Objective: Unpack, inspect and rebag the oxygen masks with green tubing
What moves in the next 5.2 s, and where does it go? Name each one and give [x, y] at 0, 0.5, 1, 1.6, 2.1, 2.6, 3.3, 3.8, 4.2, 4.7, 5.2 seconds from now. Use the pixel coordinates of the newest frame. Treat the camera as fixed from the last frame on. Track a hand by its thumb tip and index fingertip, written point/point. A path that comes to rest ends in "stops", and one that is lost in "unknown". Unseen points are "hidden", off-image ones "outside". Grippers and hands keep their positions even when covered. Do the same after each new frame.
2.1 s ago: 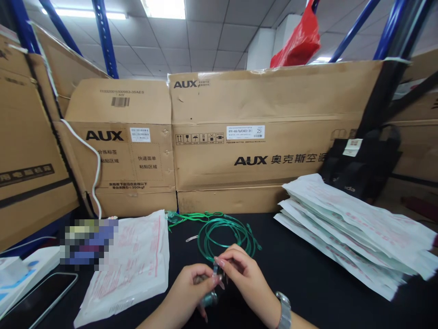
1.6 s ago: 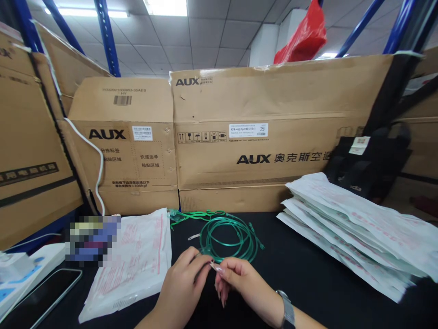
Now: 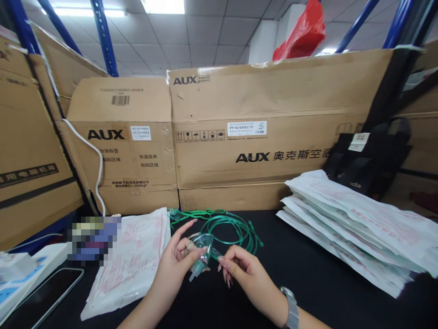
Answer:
clear green oxygen mask: [203, 255] [209, 267] [211, 267] [213, 270] [214, 274] [214, 273] [222, 279] [218, 283] [216, 284] [221, 291] [221, 296]
left hand: [206, 248]/[203, 230] [215, 263]/[213, 257] [216, 267]/[215, 263] [216, 266]/[215, 264] [211, 256]/[204, 265] [207, 249]/[201, 261] [217, 261]/[210, 269] [217, 264]/[201, 273] [216, 266]/[198, 272] [219, 270]/[209, 277] [224, 275]/[207, 286]
right hand: [222, 258]/[225, 269] [220, 260]/[228, 270] [219, 262]/[229, 274] [218, 264]/[230, 275] [225, 250]/[222, 257] [228, 254]/[224, 261] [225, 259]/[228, 269] [229, 253]/[235, 279] [227, 258]/[236, 284] [227, 259]/[234, 279] [227, 263]/[236, 286]

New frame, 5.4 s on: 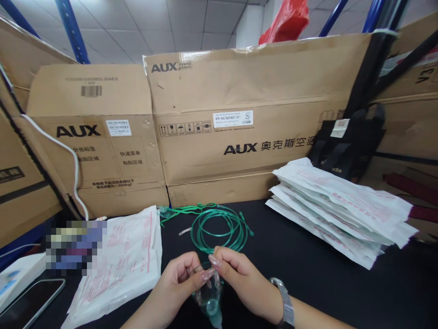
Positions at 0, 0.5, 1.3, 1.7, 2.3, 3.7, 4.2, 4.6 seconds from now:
clear green oxygen mask: [209, 292] [213, 286] [210, 280] [211, 279] [201, 274] [201, 273] [202, 257] [197, 263]
green elastic strap: [188, 210] [188, 210] [188, 210] [188, 210] [188, 210] [245, 238] [237, 252] [238, 254]
left hand: [211, 268]/[196, 280] [212, 266]/[202, 277] [208, 257]/[207, 269] [205, 253]/[206, 266] [201, 252]/[200, 262] [202, 253]/[202, 261] [200, 262]/[209, 263] [198, 256]/[197, 244]
right hand: [213, 258]/[220, 276] [212, 254]/[220, 270] [210, 245]/[217, 264] [210, 244]/[216, 263] [224, 241]/[219, 229] [245, 208]/[246, 212] [232, 226]/[234, 225] [230, 230]/[236, 233]

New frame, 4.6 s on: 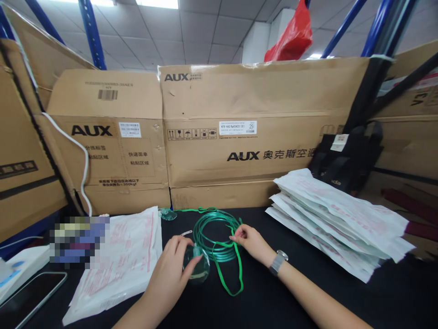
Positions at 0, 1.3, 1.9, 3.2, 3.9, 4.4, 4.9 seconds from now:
clear green oxygen mask: [197, 265] [203, 272] [204, 278] [205, 283] stops
green elastic strap: [237, 259] [246, 270] [248, 284] [246, 308] [247, 305] stops
left hand: [198, 258]/[197, 246] [200, 260]/[202, 258] [203, 257]/[207, 258] [204, 264]/[212, 260] stops
right hand: [229, 235]/[236, 238] [234, 232]/[229, 226] [228, 233]/[232, 241] [209, 268]/[215, 278] [216, 271]/[217, 277] stops

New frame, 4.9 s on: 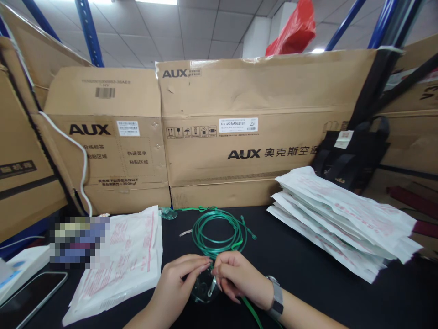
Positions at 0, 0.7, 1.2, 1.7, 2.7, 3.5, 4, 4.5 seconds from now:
clear green oxygen mask: [205, 285] [205, 285] [205, 293] [204, 294] [204, 289] [211, 294] [207, 292] [216, 298]
green elastic strap: [249, 307] [250, 307] [251, 308] [250, 307] [238, 239] [236, 267] [234, 290] [230, 296]
left hand: [203, 267]/[213, 264] [203, 266]/[213, 263] [200, 267]/[204, 255] [200, 266]/[203, 257] [203, 274]/[207, 259] [208, 278]/[209, 269] [206, 279]/[210, 268] [214, 291]/[212, 280]
right hand: [214, 271]/[219, 278] [215, 266]/[219, 275] [212, 263]/[219, 275] [211, 259]/[219, 274] [207, 258]/[213, 264] [210, 258]/[220, 259] [214, 252]/[219, 266] [213, 274]/[218, 289]

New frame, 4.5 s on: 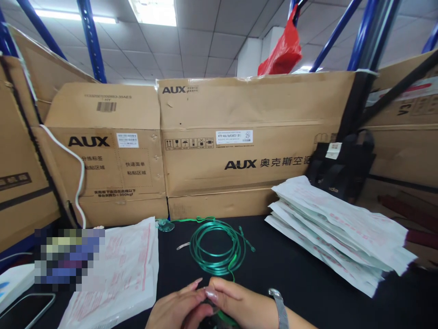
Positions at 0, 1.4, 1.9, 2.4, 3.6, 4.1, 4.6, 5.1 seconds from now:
clear green oxygen mask: [214, 319] [211, 307] [206, 307] [208, 306] [216, 295] [206, 289] [209, 282] [206, 281]
green elastic strap: [228, 315] [214, 299] [208, 300] [209, 288] outside [233, 283] [207, 263] [210, 302]
right hand: [211, 292]/[216, 308] [206, 284]/[208, 291] [208, 292]/[210, 297] [215, 277]/[218, 285] [226, 258]/[221, 250] [205, 322]/[196, 305] [222, 266]/[215, 244] [208, 277]/[205, 282]

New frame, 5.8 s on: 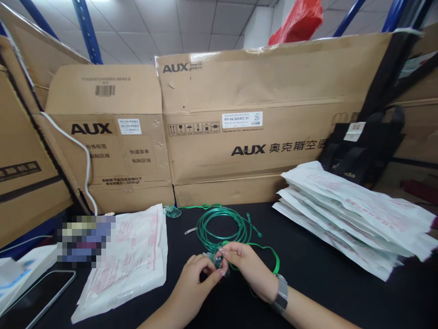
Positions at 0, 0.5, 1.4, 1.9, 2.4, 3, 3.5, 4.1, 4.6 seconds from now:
green elastic strap: [268, 251] [273, 259] [273, 260] [277, 263] [276, 261] [271, 255] [269, 253] stops
left hand: [222, 270]/[219, 280] [212, 262]/[213, 273] [211, 260]/[212, 273] [213, 274]/[219, 276] [213, 277]/[217, 279] [215, 278]/[215, 280] [211, 277]/[214, 283] [214, 278]/[217, 286] [215, 280]/[216, 279]
right hand: [220, 247]/[220, 258] [217, 254]/[216, 263] [220, 266]/[221, 281] [220, 264]/[228, 272] [218, 269]/[227, 282] [217, 275]/[228, 286] [216, 274]/[221, 289] [217, 277]/[222, 280] [219, 273]/[227, 276]

